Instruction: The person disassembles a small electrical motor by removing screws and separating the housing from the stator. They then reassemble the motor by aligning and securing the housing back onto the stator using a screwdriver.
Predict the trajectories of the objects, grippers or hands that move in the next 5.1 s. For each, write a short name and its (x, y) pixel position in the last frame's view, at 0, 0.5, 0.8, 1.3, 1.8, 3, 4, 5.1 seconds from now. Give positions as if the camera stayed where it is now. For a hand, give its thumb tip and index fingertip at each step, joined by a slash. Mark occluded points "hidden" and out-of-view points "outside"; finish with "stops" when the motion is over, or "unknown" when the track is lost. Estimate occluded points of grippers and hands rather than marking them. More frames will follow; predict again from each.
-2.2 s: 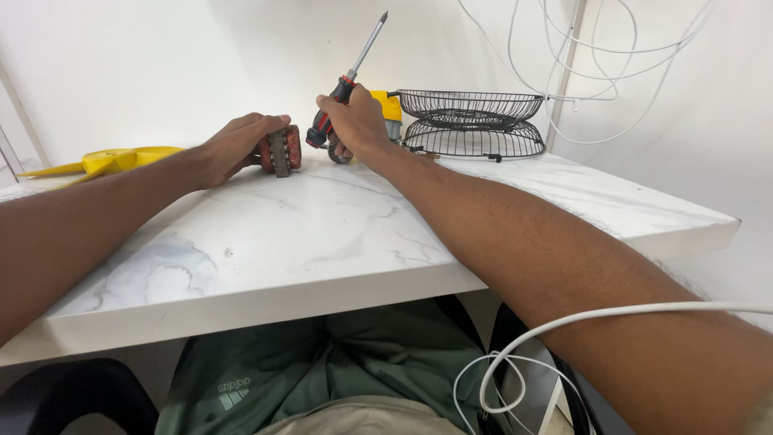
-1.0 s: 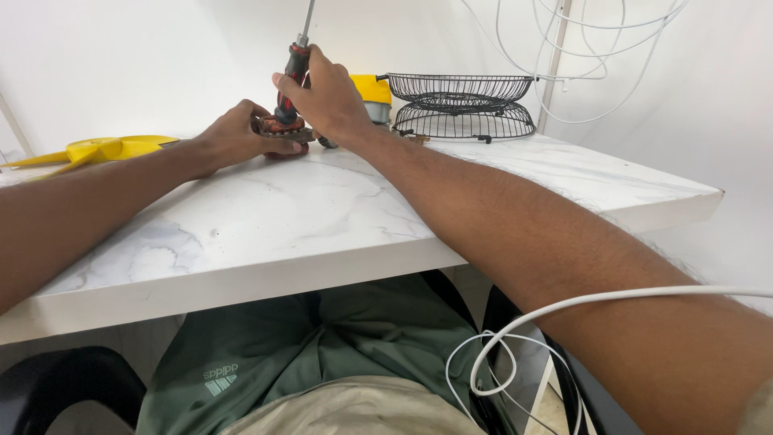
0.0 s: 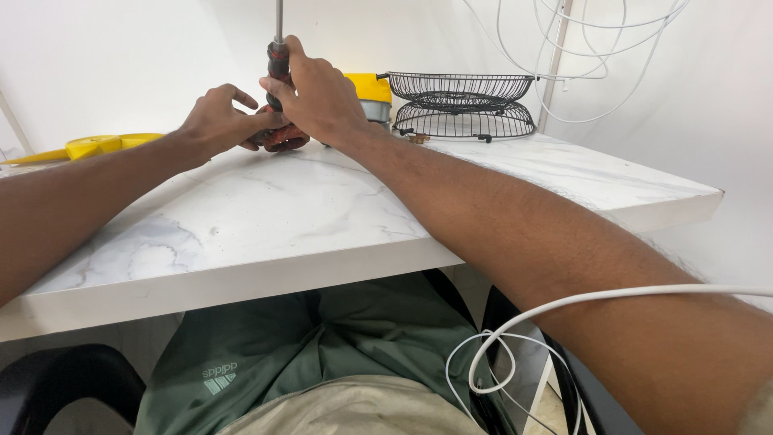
copper-wound motor stator: (281, 130) (282, 126) (284, 126) (288, 133) (285, 125) (294, 116) (285, 120) (279, 130)
red and black screwdriver: (279, 56) (301, 39) (306, 44) (329, 46) (331, 66) (331, 76) (329, 83) (350, 69)
left hand: (282, 121)/(249, 109) (282, 114)/(250, 113) (284, 121)/(248, 109) (287, 147)/(255, 105) (276, 155)/(271, 91) (286, 105)/(291, 118) (274, 141)/(248, 89) (276, 140)/(238, 91)
right hand: (265, 81)/(285, 56) (279, 57)/(300, 41) (282, 59)/(304, 53) (310, 59)/(331, 63) (323, 82)/(339, 83) (291, 84)/(311, 106) (291, 83)/(307, 106) (332, 65)/(333, 84)

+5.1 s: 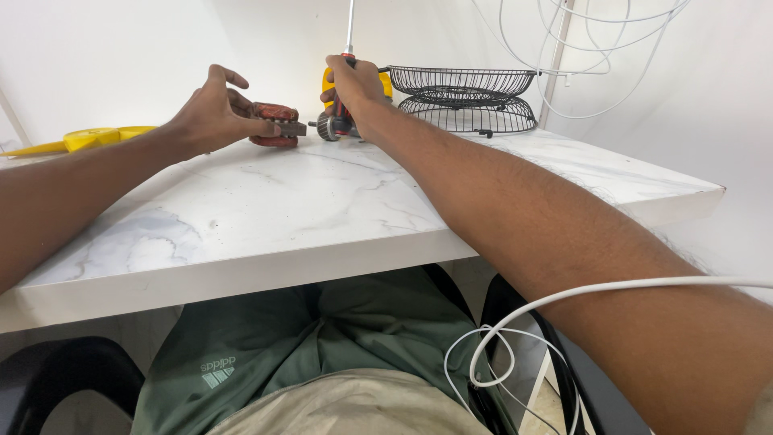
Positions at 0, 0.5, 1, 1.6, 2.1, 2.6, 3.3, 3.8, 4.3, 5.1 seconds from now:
red and black screwdriver: (348, 64) (315, 52) (326, 32) (299, 42) (326, 47) (317, 46) (295, 51) (332, 55) (318, 38) (301, 28)
left hand: (274, 135)/(235, 86) (279, 137)/(244, 98) (279, 138)/(241, 101) (278, 137)/(240, 103) (281, 108)/(246, 91) (273, 147)/(249, 107) (279, 144)/(243, 109) (230, 77)/(227, 100) (278, 147)/(245, 90) (280, 151)/(254, 75)
right hand: (330, 60)/(331, 80) (290, 45)/(307, 66) (305, 30)/(318, 51) (277, 43)/(293, 54) (303, 44)/(325, 63) (294, 38)/(310, 56) (274, 59)/(298, 69) (316, 56)/(333, 73) (294, 37)/(315, 54) (278, 32)/(297, 41)

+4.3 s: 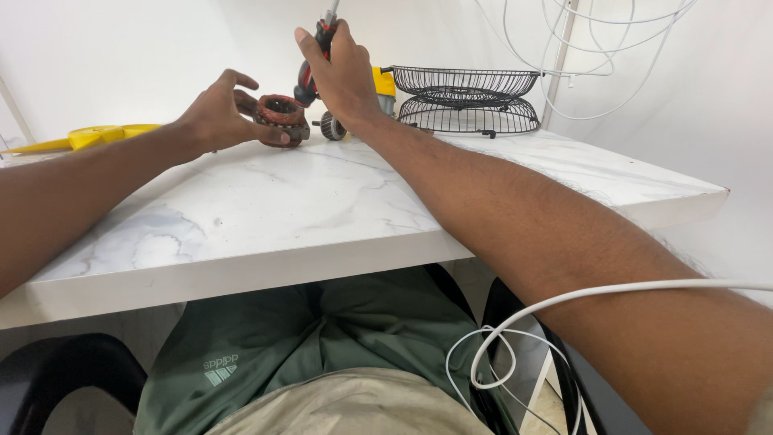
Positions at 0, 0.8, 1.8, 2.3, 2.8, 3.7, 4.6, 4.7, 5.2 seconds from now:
copper-wound motor stator: (281, 121) (282, 115) (262, 120) (266, 127) (265, 128) (293, 129) (258, 92) (267, 90) (272, 92)
red and black screwdriver: (322, 36) (306, 25) (330, 149) stops
metal rotor with shaft: (332, 126) (332, 126) hidden hidden (334, 130) (336, 98) (280, 91) (285, 92) (286, 94)
left hand: (281, 146)/(248, 88) (283, 149)/(258, 73) (268, 105)/(241, 125) (272, 129)/(223, 94) (275, 139)/(230, 100) (308, 140)/(264, 99) (250, 62)/(243, 84) (258, 62)/(248, 82) (265, 66)/(257, 90)
right hand: (299, 35)/(319, 53) (283, 30)/(301, 39) (323, 129)/(340, 128) (322, 121)/(332, 122) (316, 109)/(325, 105) (350, 101)/(359, 96) (307, 91)/(310, 95) (306, 92)/(311, 94) (300, 93)/(310, 94)

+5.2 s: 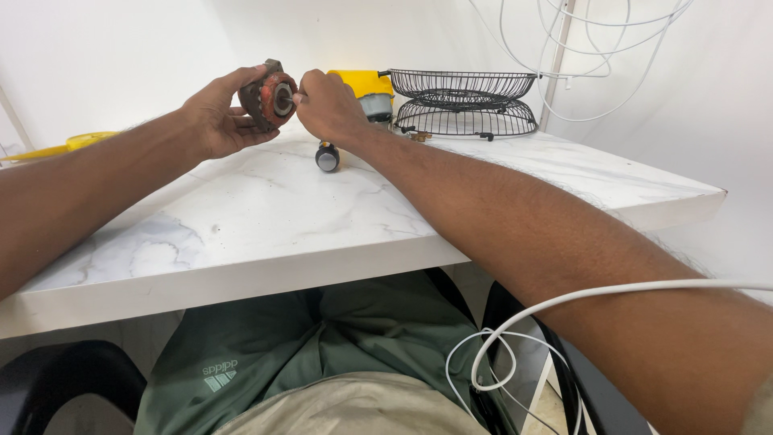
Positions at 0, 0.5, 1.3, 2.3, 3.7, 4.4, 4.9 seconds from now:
copper-wound motor stator: (268, 97) (267, 98) (269, 98) (239, 97) (271, 126) (258, 105) (239, 103)
metal rotor with shaft: (281, 98) (279, 98) (280, 98) (286, 108) (280, 112) (248, 82) (219, 91)
gray metal motor housing half: (376, 105) (376, 105) (376, 105) (376, 105) (376, 105) (361, 112) (341, 93)
left hand: (260, 70)/(253, 94) (258, 69)/(247, 92) (262, 69)/(265, 91) (243, 86)/(195, 81) (274, 151)/(283, 97) (268, 112)/(245, 78) (231, 76)/(228, 92)
right hand: (295, 97)/(306, 98) (290, 101)/(301, 98) (290, 97)/(303, 96) (311, 106)/(317, 104) (286, 101)/(305, 95) (355, 116)/(381, 91) (339, 88)/(351, 89)

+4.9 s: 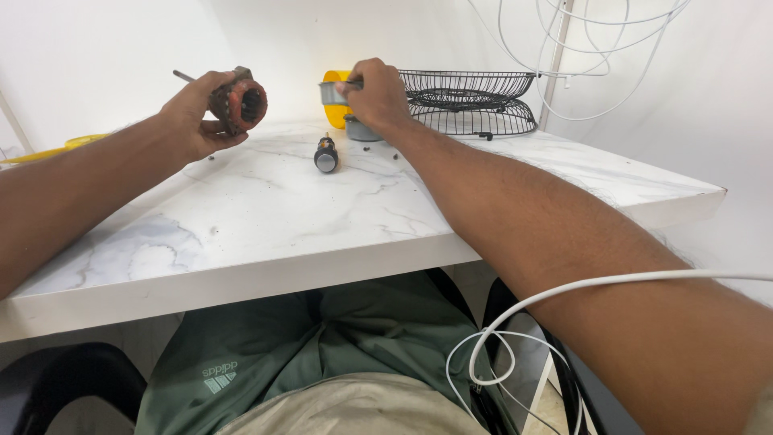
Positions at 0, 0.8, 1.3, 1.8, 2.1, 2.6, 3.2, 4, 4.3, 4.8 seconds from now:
gray metal motor housing half: (339, 93) (287, 139) stops
gray metal motor housing half: (361, 129) (361, 129) hidden hidden hidden (354, 130) (318, 89) (347, 115) (344, 119) (345, 126)
right hand: (338, 88)/(350, 89) (349, 117)/(349, 112) (305, 150)/(303, 136) (301, 142)/(304, 130) (364, 121)/(369, 104) (369, 126)/(361, 125) (339, 100)/(341, 105) (369, 104)/(369, 108) (370, 113)/(379, 115) (291, 142)/(296, 132)

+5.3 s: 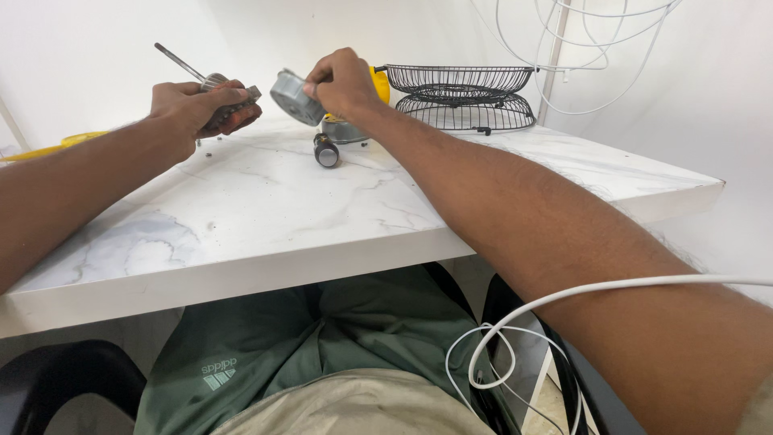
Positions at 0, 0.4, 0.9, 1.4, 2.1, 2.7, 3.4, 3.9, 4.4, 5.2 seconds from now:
copper-wound motor stator: (233, 109) (249, 122) (264, 130) (281, 135) (281, 134) (264, 121) (258, 97) (268, 103) (267, 105) (250, 126)
metal rotor with shaft: (214, 85) (235, 99) (255, 107) (274, 109) (273, 104) (305, 71) (311, 73) (283, 88) (281, 91) (298, 87)
gray metal motor housing half: (298, 98) (358, 96) (367, 101) (377, 107) (377, 107) hidden hidden hidden hidden hidden
left hand: (241, 96)/(229, 100) (257, 120)/(245, 116) (271, 135)/(241, 106) (276, 146)/(275, 109) (282, 150)/(279, 107) (270, 115)/(256, 110) (257, 84)/(267, 89) (264, 96)/(280, 93) (267, 90)/(282, 97) (254, 139)/(228, 89)
right hand: (307, 88)/(307, 85) (366, 90)/(369, 82) (348, 90)/(347, 87) (266, 93)/(278, 99) (268, 85)/(271, 82) (311, 45)/(317, 53) (324, 51)/(327, 54) (288, 59)/(296, 62) (285, 62)/(297, 71) (307, 53)/(315, 64)

